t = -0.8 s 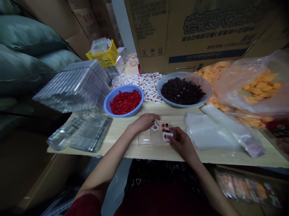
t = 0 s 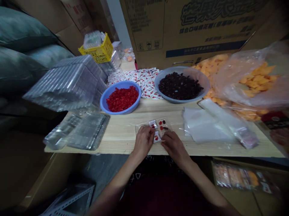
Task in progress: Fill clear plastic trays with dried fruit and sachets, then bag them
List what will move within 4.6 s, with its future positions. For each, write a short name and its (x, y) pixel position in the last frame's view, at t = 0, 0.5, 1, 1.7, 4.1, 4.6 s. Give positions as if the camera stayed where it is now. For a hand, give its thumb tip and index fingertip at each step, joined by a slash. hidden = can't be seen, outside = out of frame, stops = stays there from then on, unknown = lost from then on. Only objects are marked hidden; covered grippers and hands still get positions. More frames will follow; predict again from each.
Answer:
orange fruit-shaped piece: hidden hidden hidden hidden outside (140, 128)
left hand: (153, 132)/(155, 134) (150, 129)/(150, 123) (154, 126)/(155, 123) (143, 125)/(145, 121) (152, 130)/(153, 124) (140, 135)/(141, 127)
right hand: (165, 141)/(163, 142) (271, 111)/(268, 102) (246, 81)/(252, 86) (147, 125)/(145, 128) outside (151, 130)/(153, 127)

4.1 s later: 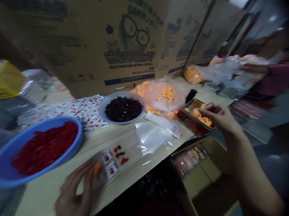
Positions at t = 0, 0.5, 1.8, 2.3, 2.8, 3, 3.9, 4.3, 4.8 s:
orange fruit-shaped piece: (97, 170) (97, 170) (97, 170) (97, 170) (97, 170) (97, 170) (97, 170) (97, 170) (91, 165)
orange fruit-shaped piece: (203, 109) (81, 179) (95, 179) (95, 179) (95, 179) (95, 179) (95, 179) (95, 179) (91, 175)
clear plastic tray lid: hidden hidden hidden hidden hidden outside (93, 176) (110, 161) (107, 159)
left hand: (98, 173)/(100, 164) (81, 192)/(82, 178) outside outside outside outside (67, 211)/(74, 197) (89, 168)/(86, 161) (82, 166)/(81, 163)
right hand: (198, 110)/(202, 112) (96, 175)/(101, 168) (113, 185)/(111, 180) (113, 187)/(110, 184) (112, 192)/(109, 189) (111, 195)/(107, 193) (112, 176)/(113, 168) (125, 149)/(127, 141) (120, 149)/(122, 140)

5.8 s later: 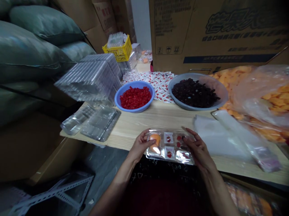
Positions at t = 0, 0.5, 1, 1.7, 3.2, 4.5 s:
clear plastic compartment tray: (169, 147) (166, 149) (153, 140) (162, 135) (196, 146) (218, 138)
white sachet with red print: (169, 139) (165, 141) (152, 132) (162, 127) (198, 142) (225, 131)
white sachet with red print: (169, 154) (167, 156) (156, 145) (166, 140) (201, 154) hidden
orange fruit-shaped piece: (155, 139) (152, 143) (141, 139) (150, 134) (182, 142) (202, 137)
orange fruit-shaped piece: (155, 149) (154, 154) (145, 150) (154, 144) (189, 155) (205, 146)
clear plastic tray lid: (169, 146) (167, 148) (153, 139) (163, 134) (197, 145) (220, 138)
clear plastic packing bag: hidden (221, 134) (221, 135) (219, 135) (227, 139) (233, 139)
left hand: (155, 140)/(152, 131) (157, 148)/(156, 142) (147, 145)/(145, 136) (156, 140)/(155, 132) (194, 148)/(189, 141) (206, 149)/(209, 148)
right hand: (185, 138)/(187, 129) (183, 142)/(184, 132) (203, 135)/(202, 135) (208, 136)/(209, 138) (210, 134)/(207, 135) (214, 147)/(210, 151)

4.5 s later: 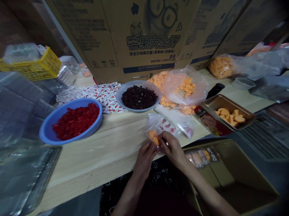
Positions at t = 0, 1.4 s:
clear plastic compartment tray: (163, 130) (172, 119)
clear plastic tray lid: (163, 130) (172, 119)
clear plastic packing bag: (166, 128) (170, 123)
left hand: (156, 144)/(160, 141) (154, 133)/(151, 129)
right hand: (161, 139)/(160, 143) (190, 113)/(187, 110)

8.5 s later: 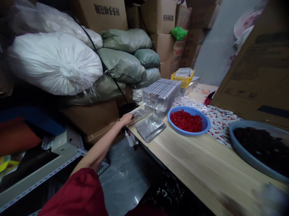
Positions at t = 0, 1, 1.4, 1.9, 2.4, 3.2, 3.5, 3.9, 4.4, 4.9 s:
clear plastic compartment tray: (140, 114) (157, 127) (208, 175) (211, 171) (214, 169) stops
red dried fruit piece: hidden hidden hidden hidden hidden (192, 117) (224, 155) (227, 167) stops
dark dried fruit piece: hidden hidden hidden hidden hidden hidden (249, 164) (232, 170) stops
left hand: (135, 121)/(135, 118) (147, 131)/(145, 136) (195, 164)/(191, 159) (198, 153)/(199, 151) (194, 126)/(195, 124) (193, 118)/(192, 118) (223, 152)/(222, 151) (226, 158)/(227, 159) (182, 123)/(182, 122) (188, 121)/(185, 121)

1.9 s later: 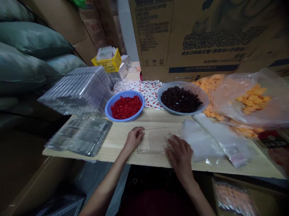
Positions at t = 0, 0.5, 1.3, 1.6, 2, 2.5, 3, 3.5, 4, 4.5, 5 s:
red dried fruit piece: hidden hidden (126, 103) (157, 123) (162, 130) stops
dark dried fruit piece: hidden hidden hidden (171, 118) (165, 130) stops
red dried fruit piece: hidden hidden hidden hidden hidden hidden (125, 108) (120, 104) (152, 121) (165, 136) (165, 136)
dark dried fruit piece: hidden hidden hidden hidden hidden hidden hidden hidden (178, 117) (168, 135) (167, 135)
left hand: (143, 133)/(144, 130) (129, 112)/(130, 109) (127, 104)/(127, 104) (154, 123)/(154, 122) (157, 125)/(159, 125) (124, 112)/(124, 111) (126, 108)/(125, 109) (121, 104)/(120, 103) (150, 121)/(149, 121) (154, 126)/(156, 125) (134, 108)/(136, 108)
right hand: (168, 149)/(169, 140) (163, 149)/(160, 141) (181, 99)/(180, 97) (175, 117)/(173, 116) (169, 128)/(166, 129) (181, 121)/(177, 120) (189, 103)/(187, 102) (175, 99)/(174, 99) (180, 118)/(179, 117) (171, 138)/(168, 138) (172, 146)/(169, 145)

